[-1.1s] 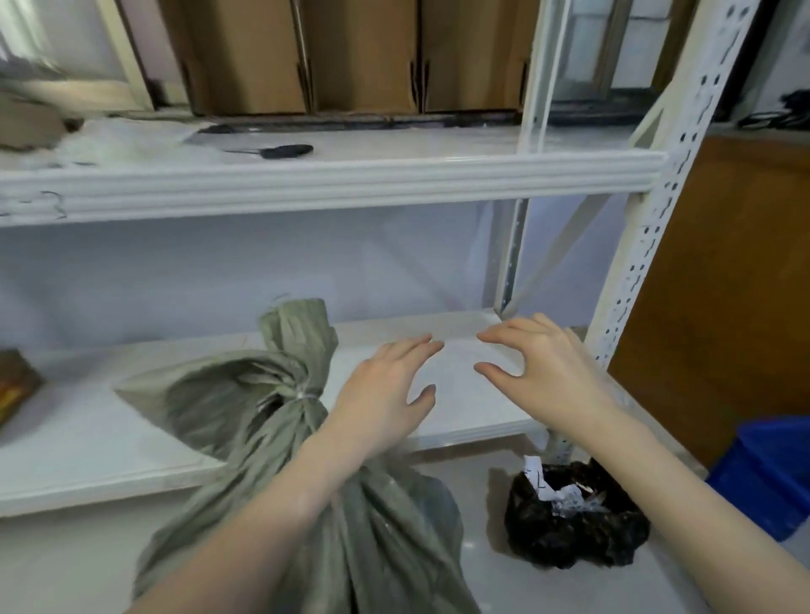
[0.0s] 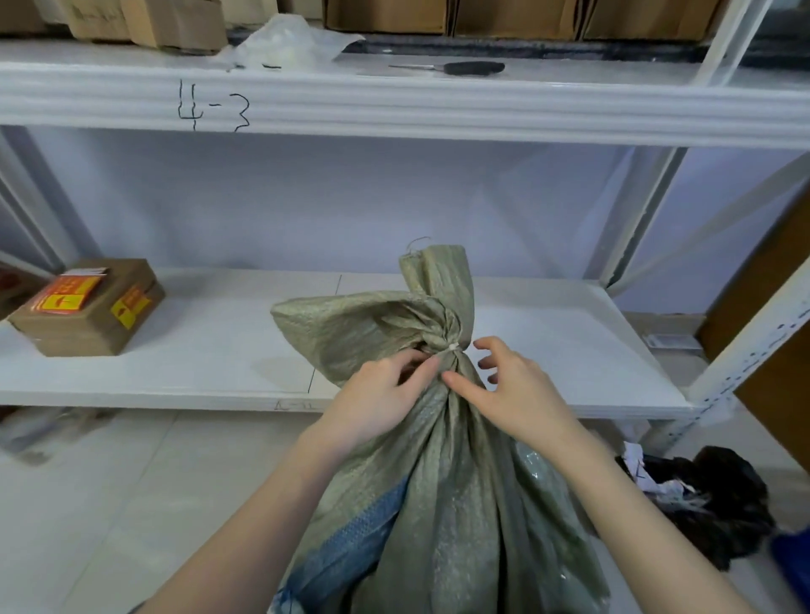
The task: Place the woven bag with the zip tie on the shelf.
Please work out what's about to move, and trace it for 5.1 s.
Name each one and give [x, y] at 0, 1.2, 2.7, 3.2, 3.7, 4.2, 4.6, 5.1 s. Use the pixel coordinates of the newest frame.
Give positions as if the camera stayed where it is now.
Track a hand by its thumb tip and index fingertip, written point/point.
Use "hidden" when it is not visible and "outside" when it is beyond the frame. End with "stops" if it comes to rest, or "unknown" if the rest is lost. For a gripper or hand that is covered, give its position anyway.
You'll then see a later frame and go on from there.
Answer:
green woven bag with blue stripe: [437, 475] [439, 489] [432, 353] [430, 300] [432, 330] [424, 316] [421, 317] [421, 307]
left hand: [437, 357]/[435, 359] [469, 394]/[442, 339] [554, 109]/[505, 1] [492, 121]/[434, 11] [465, 360]/[432, 224] [431, 302]/[403, 202] [442, 278]/[437, 237] [419, 353]/[422, 230]
right hand: [440, 374]/[468, 341] [458, 416]/[446, 365] [536, 236]/[525, 193] [496, 190]/[481, 141] [486, 205]/[463, 141] [439, 323]/[454, 228] [424, 362]/[434, 254] [432, 367]/[436, 249]

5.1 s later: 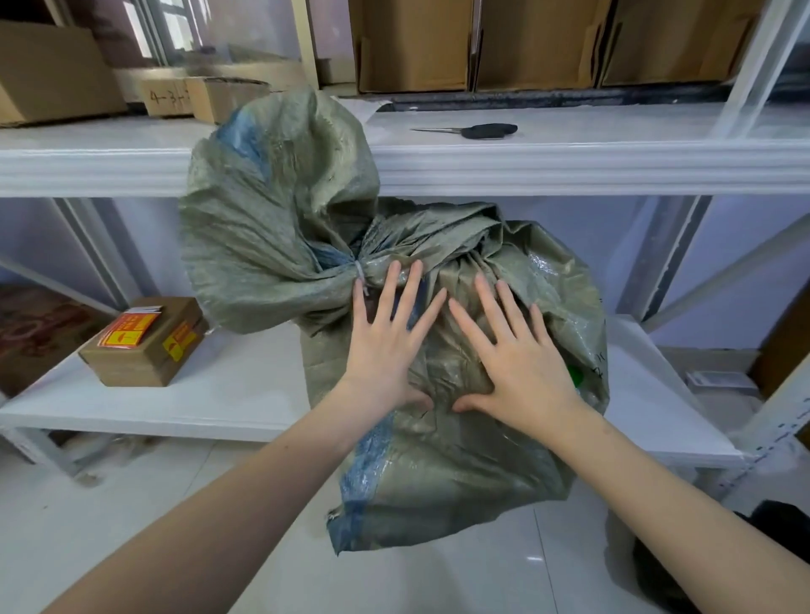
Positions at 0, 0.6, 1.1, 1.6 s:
green woven bag with blue stripe: [443, 348] [436, 330] [427, 300] [426, 296]
left hand: [440, 395]/[442, 278] [456, 354]/[447, 255] [437, 310]/[430, 233] [430, 300]/[427, 225]
right hand: [452, 410]/[455, 297] [493, 377]/[482, 290] [457, 338]/[457, 267] [458, 322]/[450, 257]

